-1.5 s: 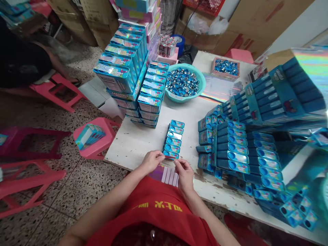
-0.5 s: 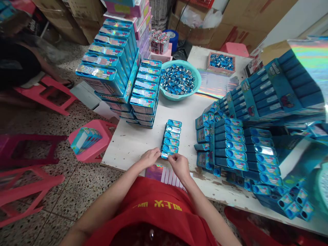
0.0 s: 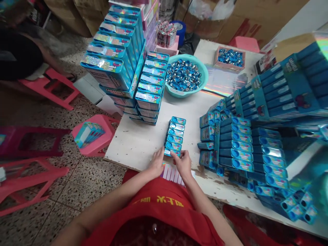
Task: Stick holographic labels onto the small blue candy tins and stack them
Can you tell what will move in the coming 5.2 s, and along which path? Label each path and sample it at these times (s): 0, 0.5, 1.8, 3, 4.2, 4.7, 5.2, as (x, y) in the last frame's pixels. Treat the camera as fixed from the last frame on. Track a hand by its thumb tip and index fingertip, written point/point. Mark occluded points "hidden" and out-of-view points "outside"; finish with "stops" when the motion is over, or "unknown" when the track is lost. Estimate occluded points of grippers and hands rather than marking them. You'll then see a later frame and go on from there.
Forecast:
holographic label: hidden hidden hidden hidden (161, 167) (167, 147) (171, 137)
left hand: (159, 161)/(165, 147) (159, 162)/(158, 166) (167, 148)/(166, 154) (162, 153)/(167, 139) (155, 157)/(157, 158) (167, 148)/(166, 150) (167, 135)/(168, 133)
right hand: (172, 150)/(179, 152) (164, 170)/(162, 162) (174, 148)/(174, 149) (175, 143)/(182, 145) (160, 168)/(158, 170) (172, 146)/(172, 146) (176, 136)/(178, 138)

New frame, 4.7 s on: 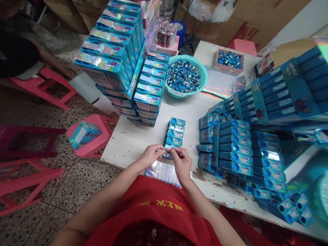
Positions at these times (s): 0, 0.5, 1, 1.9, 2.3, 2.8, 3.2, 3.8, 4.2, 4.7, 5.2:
holographic label: (167, 150) (171, 139) (171, 140) hidden hidden hidden hidden hidden hidden hidden hidden
holographic label: hidden hidden hidden hidden hidden hidden hidden (156, 167) (164, 153) (172, 132) (171, 132)
left hand: (167, 151)/(166, 153) (166, 137)/(168, 136) (162, 148)/(169, 136) (152, 160)/(153, 158) (152, 159)/(153, 158) (153, 159)/(153, 157) (153, 159)/(154, 157) (152, 157)/(155, 155) (162, 151)/(161, 152) (166, 129)/(169, 128) (164, 134)/(167, 129)
right hand: (172, 149)/(172, 149) (176, 139)/(178, 141) (176, 138)/(181, 140) (156, 169)/(154, 160) (156, 168)/(155, 169) (156, 168)/(156, 159) (157, 164)/(156, 163) (162, 167)/(161, 171) (170, 152)/(171, 156) (178, 132)/(177, 134) (177, 132)/(184, 130)

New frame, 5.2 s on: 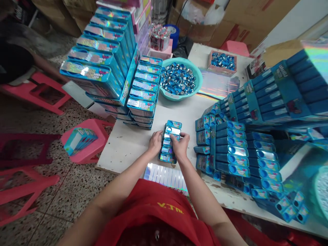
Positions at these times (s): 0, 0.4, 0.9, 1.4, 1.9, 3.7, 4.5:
holographic label sheet: (166, 178) (166, 178) (166, 178) (166, 178) (166, 178) (171, 182) (141, 222)
left hand: (161, 138)/(164, 132) (149, 161)/(150, 160) (147, 165)/(149, 161) (149, 163)/(150, 160) (154, 162)/(155, 164) (154, 166)/(149, 168) (126, 200)/(123, 177)
right hand: (174, 135)/(180, 134) (166, 157)/(165, 157) (152, 172)/(149, 163) (151, 170)/(150, 172) (159, 161)/(161, 161) (187, 181)/(192, 179) (170, 205)/(178, 181)

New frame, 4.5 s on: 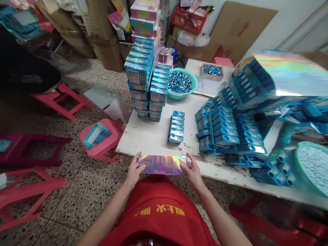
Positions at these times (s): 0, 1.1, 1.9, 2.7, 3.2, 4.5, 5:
holographic label sheet: (163, 164) (180, 150) (175, 152) (172, 152) (174, 152) stops
left hand: (147, 163)/(141, 152) (180, 149)/(178, 151) (171, 152)/(168, 152) (161, 147)/(156, 151) (159, 146)/(152, 151) (188, 148)/(187, 152) (188, 148)/(187, 151)
right hand: (181, 163)/(186, 153) (185, 148)/(185, 152) (180, 150)/(180, 153) (182, 149)/(182, 152) (185, 152)/(185, 149) (194, 156)/(190, 149) (197, 154)/(194, 153)

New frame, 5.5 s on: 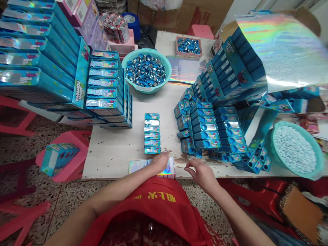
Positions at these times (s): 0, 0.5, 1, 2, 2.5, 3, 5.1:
bundle of six blue candy tins: (152, 133) (152, 133) (152, 133) (152, 133) (152, 136) (139, 111) (77, 50)
bundle of six blue candy tins: (205, 125) (205, 125) (205, 125) (205, 125) (205, 125) (205, 125) (161, 127)
holographic label: (181, 168) (168, 149) (149, 118) (150, 117) hidden hidden hidden
left hand: (168, 158)/(171, 155) (163, 148)/(163, 151) (141, 117)/(142, 120) (141, 117)/(141, 118) (142, 126)/(146, 123) unknown
right hand: (186, 165)/(188, 168) (173, 150)/(176, 153) (152, 117)/(155, 119) (155, 116)/(159, 112) (160, 123)/(160, 122) (146, 95)/(140, 93) (158, 147)/(169, 140)

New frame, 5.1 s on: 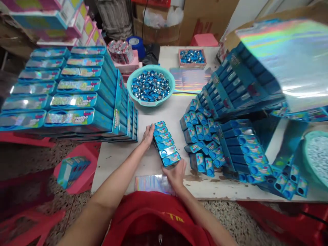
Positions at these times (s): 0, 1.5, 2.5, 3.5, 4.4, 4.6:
holographic label: hidden hidden hidden hidden (175, 184) (172, 179)
left hand: (152, 124)/(155, 128) (171, 175)/(172, 179) (155, 149)/(158, 147) (169, 175)/(171, 178) (171, 174)/(174, 175) (171, 179)/(170, 180)
right hand: (164, 165)/(175, 157) (177, 185)/(174, 176) (170, 164)/(171, 156) (176, 180)/(173, 174) (180, 183)/(182, 185) (176, 176)/(178, 177)

